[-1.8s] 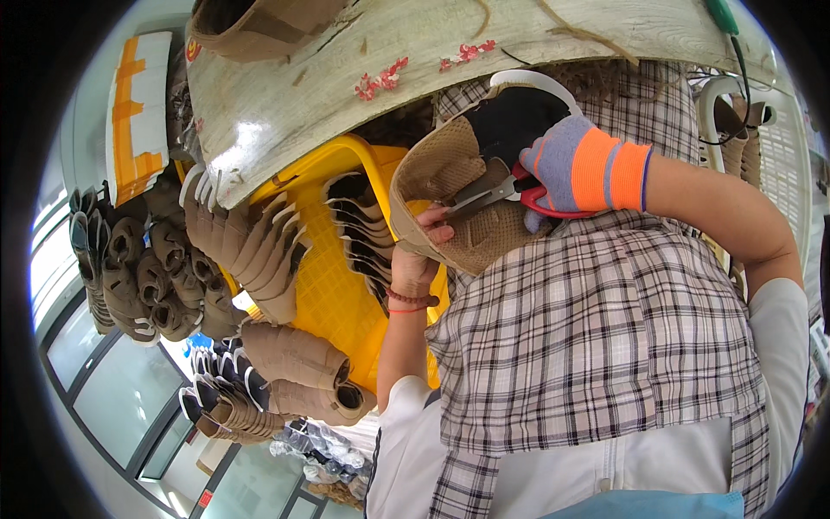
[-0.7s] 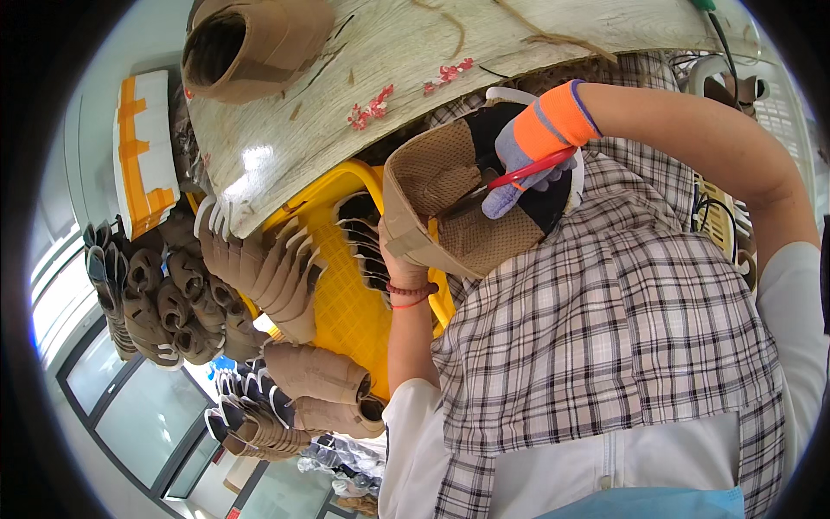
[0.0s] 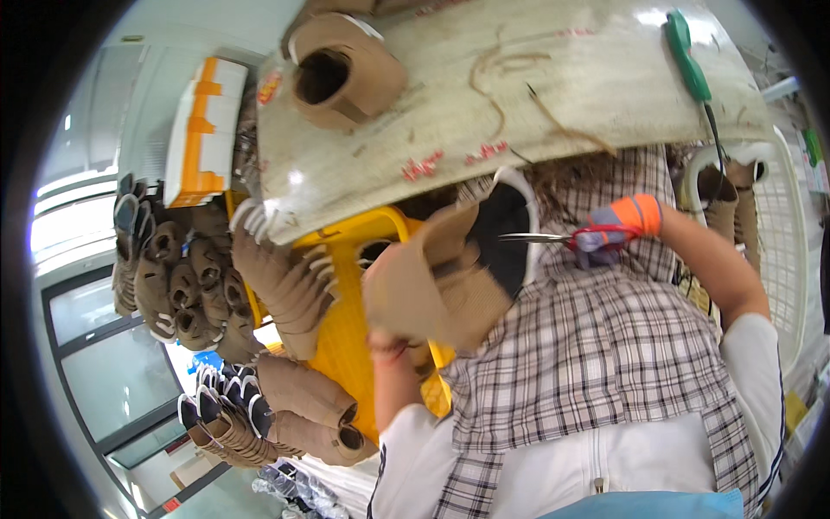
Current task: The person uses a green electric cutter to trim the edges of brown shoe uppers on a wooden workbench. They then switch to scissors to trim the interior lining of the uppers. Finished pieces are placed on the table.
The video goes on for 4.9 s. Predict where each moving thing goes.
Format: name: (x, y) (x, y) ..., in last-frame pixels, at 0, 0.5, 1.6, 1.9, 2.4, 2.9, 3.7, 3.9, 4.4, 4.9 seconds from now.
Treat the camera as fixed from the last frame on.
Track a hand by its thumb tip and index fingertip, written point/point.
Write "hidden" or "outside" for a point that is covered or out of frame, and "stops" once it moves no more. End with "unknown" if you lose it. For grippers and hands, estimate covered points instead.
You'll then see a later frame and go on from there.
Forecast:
red-handled scissors: (568, 237) (576, 208) (572, 202) (568, 206) (571, 208) (663, 173) (548, 217) (548, 223) (519, 220) (510, 223)
brown shoe upper: (447, 270) (254, 67) (317, 109) (282, 124) stops
brown shoe upper: hidden outside outside outside outside (497, 239) (498, 249) stops
left hand: (410, 274)/(405, 247) (210, 95)/(234, 61) (267, 86)/(290, 76) (226, 46)/(227, 14) outside (380, 234)/(414, 238) (447, 243)/(451, 230) (459, 246)/(450, 226) (441, 238)/(447, 218) (436, 237)/(447, 219)
right hand: (589, 248)/(594, 268) (599, 216)/(592, 251) (590, 218)/(583, 248) (583, 219)/(577, 246) (583, 226)/(573, 246) (639, 192)/(638, 168) (571, 224)/(570, 205) (565, 222)/(562, 202) (548, 218)/(540, 195) (541, 219)/(534, 195)

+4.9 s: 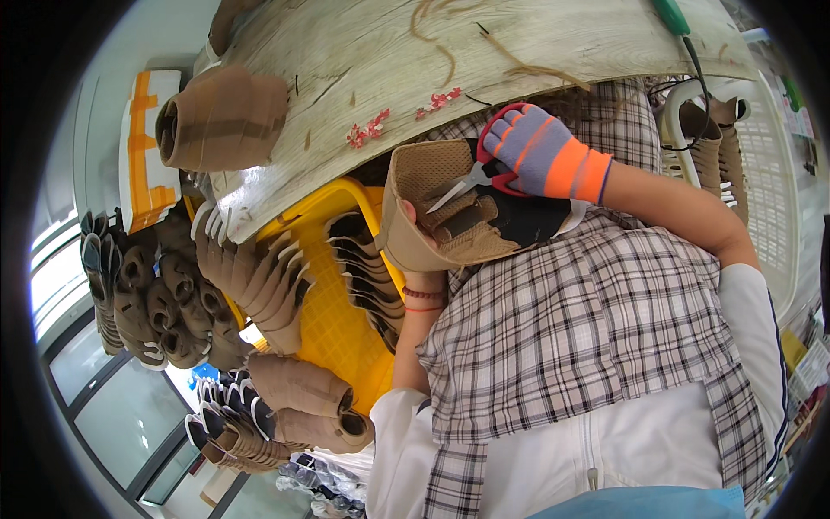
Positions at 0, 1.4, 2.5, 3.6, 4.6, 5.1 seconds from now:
red-handled scissors: (476, 176) (484, 214) (524, 200) (505, 187) (498, 194) (475, 192)
brown shoe upper: (467, 208) (448, 215) (454, 210) stops
left hand: (398, 204)/(407, 183) (422, 257)/(417, 246) (425, 259)/(423, 243) (432, 254)/(433, 236) (393, 214)/(395, 196) (390, 209)/(395, 184)
right hand: (509, 167)/(498, 143) (515, 210)/(506, 188) (549, 200)/(542, 177) (530, 215)/(540, 173) (499, 214)/(549, 200) (463, 216)/(524, 205)

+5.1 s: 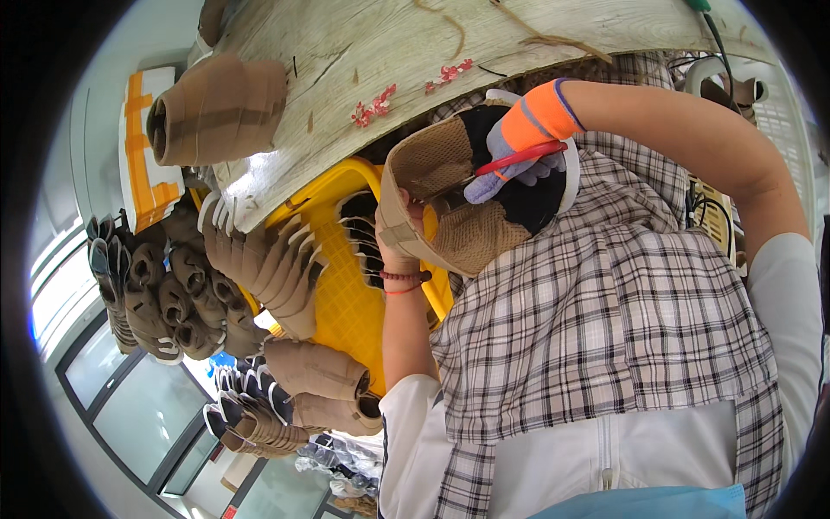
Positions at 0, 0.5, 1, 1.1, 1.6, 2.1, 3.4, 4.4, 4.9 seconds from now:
red-handled scissors: (486, 170) (538, 175) (569, 133) (557, 138) (557, 139) (590, 119) (518, 137) (481, 143) (489, 140)
brown shoe upper: (467, 189) (463, 190) (132, 132) (186, 117) (204, 113) stops
brown shoe upper: hidden hidden outside outside outside (184, 11) (468, 181) stops
left hand: (398, 190)/(402, 164) (413, 200)/(410, 178) (83, 161)/(94, 125) (128, 130)/(142, 103) outside (177, 115)/(178, 93) (403, 199)/(403, 170) (400, 188)/(404, 165) (405, 186)/(408, 162)
right hand: (475, 196)/(538, 182) (554, 195)/(571, 185) (579, 143)/(584, 173) (571, 146)/(578, 176) (570, 154)/(571, 177) (595, 144)/(583, 139) (543, 135)/(534, 110) (520, 137)/(501, 108) (521, 135)/(513, 113)

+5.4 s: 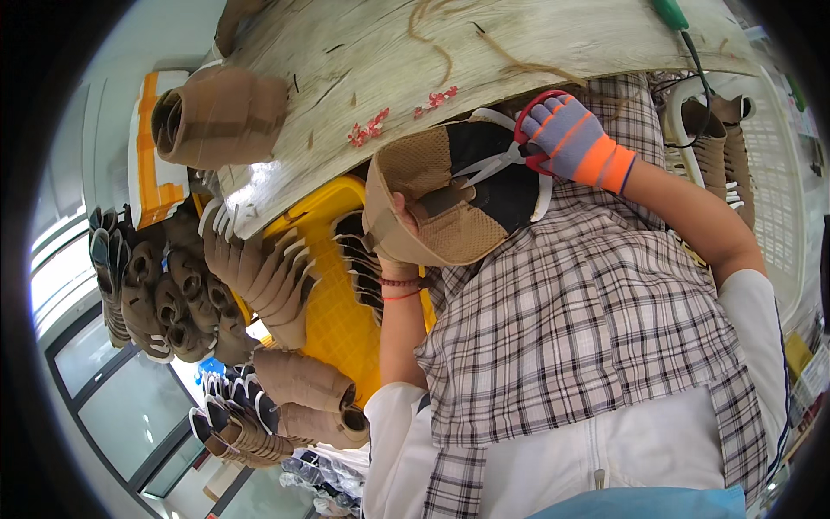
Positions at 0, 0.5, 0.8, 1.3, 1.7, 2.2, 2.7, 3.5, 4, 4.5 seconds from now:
red-handled scissors: (514, 156) (523, 150) (521, 145) (516, 147) (526, 141) (502, 204) (479, 209) (525, 190) (493, 199) (495, 209)
brown shoe upper: (451, 192) (452, 192) (452, 191) (453, 180) (454, 184) (453, 207) (453, 209) (461, 203) stops
left hand: (395, 194)/(392, 171) (412, 237)/(415, 212) (401, 187)/(408, 168) (400, 174)/(410, 161) (394, 182)/(401, 166) (426, 252)/(422, 243) (428, 251)/(428, 238) (426, 247)/(430, 234) (436, 247)/(434, 230) (434, 245)/(431, 230)
right hand: (538, 157)/(527, 124) (538, 148)/(527, 111) (537, 145)/(532, 114) (534, 145)/(528, 117) (544, 154)/(544, 127) (527, 207)/(520, 183) (514, 203)/(508, 185) (545, 197)/(546, 173) (515, 231)/(521, 179) (511, 221)/(527, 192)

